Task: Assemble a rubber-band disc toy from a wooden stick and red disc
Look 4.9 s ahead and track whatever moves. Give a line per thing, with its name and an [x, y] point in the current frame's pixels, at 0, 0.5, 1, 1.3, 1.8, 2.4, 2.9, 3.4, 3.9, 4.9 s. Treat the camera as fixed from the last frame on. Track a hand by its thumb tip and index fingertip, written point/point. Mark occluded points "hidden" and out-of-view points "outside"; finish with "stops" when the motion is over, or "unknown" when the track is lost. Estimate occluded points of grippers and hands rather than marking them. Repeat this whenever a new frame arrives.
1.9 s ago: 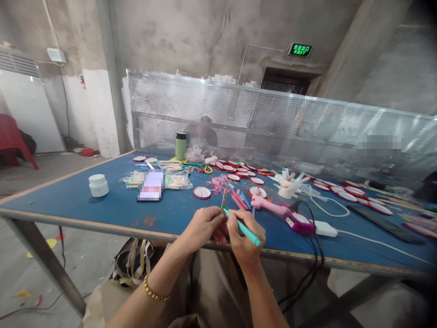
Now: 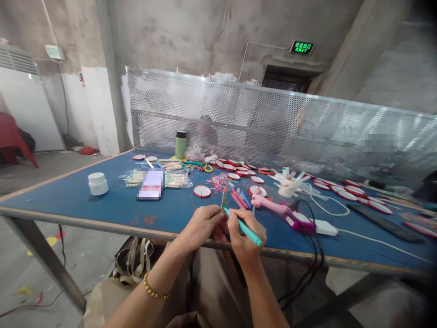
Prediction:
left hand: [230, 212]/[227, 223] [230, 213]/[226, 224] [230, 213]/[228, 223] [229, 212]/[227, 224] [230, 212]/[227, 223] [230, 212]/[227, 223] [230, 213]/[227, 223] [230, 212]/[227, 223] [226, 209]/[226, 219] [225, 206]/[224, 213]

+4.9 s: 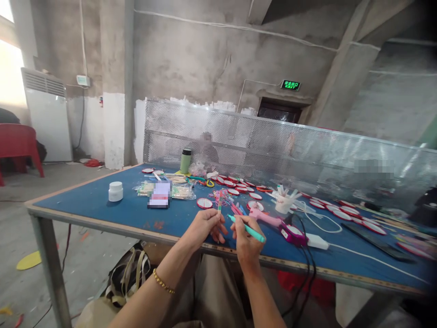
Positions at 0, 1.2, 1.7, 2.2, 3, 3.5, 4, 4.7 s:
teal marker pen: [247, 229] [245, 224] [241, 225] stops
right hand: [239, 218]/[235, 223] [235, 213]/[232, 216] [231, 215]/[228, 217] stops

